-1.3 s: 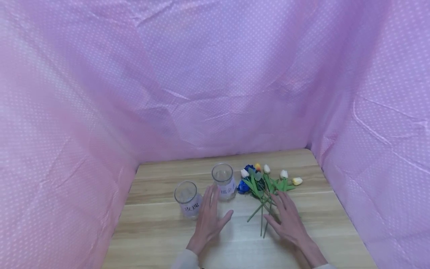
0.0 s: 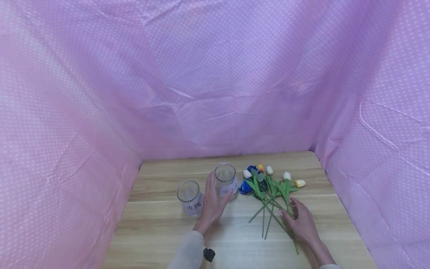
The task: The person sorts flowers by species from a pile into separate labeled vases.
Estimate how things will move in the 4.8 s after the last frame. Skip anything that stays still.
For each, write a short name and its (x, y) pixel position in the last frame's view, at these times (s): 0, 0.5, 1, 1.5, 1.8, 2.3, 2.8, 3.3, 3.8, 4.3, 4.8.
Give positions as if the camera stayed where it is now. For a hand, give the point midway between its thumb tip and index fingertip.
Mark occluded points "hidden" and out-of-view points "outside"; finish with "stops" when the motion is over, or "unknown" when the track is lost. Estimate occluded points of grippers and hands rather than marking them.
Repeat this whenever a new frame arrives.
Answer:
white tulip: (288, 201) (288, 201) (287, 201) (286, 201) (287, 201) (287, 201) (285, 200) (283, 199) (281, 194) (272, 185) (264, 175)
right hand: (287, 205) (288, 209) (287, 210) (287, 211) (288, 211) (289, 209) (287, 207) (286, 205) (283, 201) (275, 192) (266, 183)

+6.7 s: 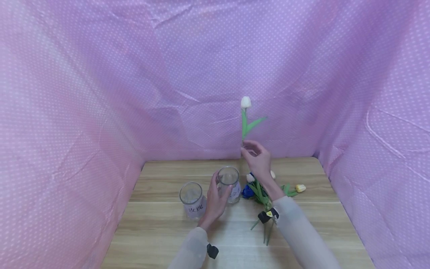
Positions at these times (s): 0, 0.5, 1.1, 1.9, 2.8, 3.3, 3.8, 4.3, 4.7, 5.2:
white tulip: (243, 138) (238, 138) (235, 145) (233, 160) (232, 166) (230, 169) stops
right hand: (241, 146) (236, 145) (232, 152) (231, 167) (231, 174) (231, 174) (233, 174) (236, 177) (242, 182) (251, 190)

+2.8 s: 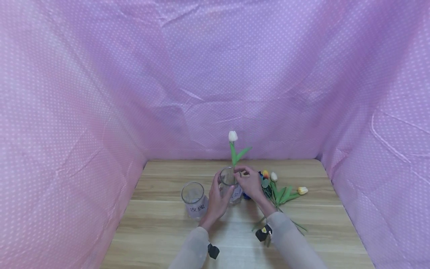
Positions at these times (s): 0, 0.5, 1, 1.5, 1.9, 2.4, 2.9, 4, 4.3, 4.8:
right hand: (233, 173) (233, 174) (235, 174) (238, 177) (244, 181) (253, 190) (260, 198) (268, 211) (268, 213) (269, 216)

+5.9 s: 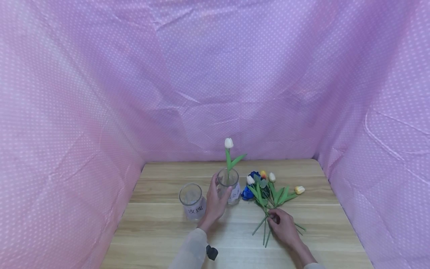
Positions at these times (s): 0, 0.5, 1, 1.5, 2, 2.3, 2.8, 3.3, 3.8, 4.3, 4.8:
pale pink-white tulip: (263, 205) (263, 205) (262, 205) (263, 205) (264, 204) (264, 202) (261, 197) (260, 191) (259, 184) (255, 176) (250, 168)
right hand: (268, 219) (267, 219) (267, 220) (267, 218) (267, 214) (266, 212) (265, 207) (262, 200) (260, 193) (257, 184) (251, 176)

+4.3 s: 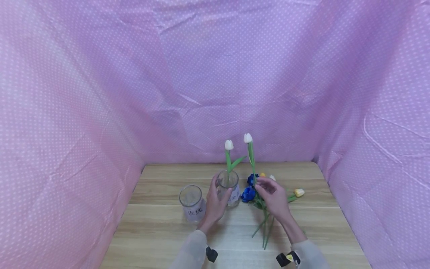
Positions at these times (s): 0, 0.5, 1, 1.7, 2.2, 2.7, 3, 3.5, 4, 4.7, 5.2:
pale pink-white tulip: (255, 176) (251, 169) (244, 160) (238, 152) (236, 147) (234, 144) (234, 145) (234, 150) (234, 158) (232, 168) (233, 174)
right hand: (256, 185) (251, 177) (245, 169) (238, 159) (235, 153) (233, 150) (233, 150) (232, 156) (232, 164) (233, 174) (234, 176)

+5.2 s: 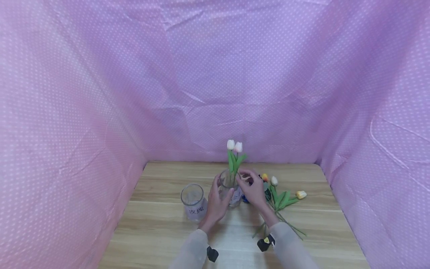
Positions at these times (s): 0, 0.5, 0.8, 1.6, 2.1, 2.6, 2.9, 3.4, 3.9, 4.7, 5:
right hand: (237, 176) (239, 182) (243, 187) (259, 197) (271, 203) (275, 210) stops

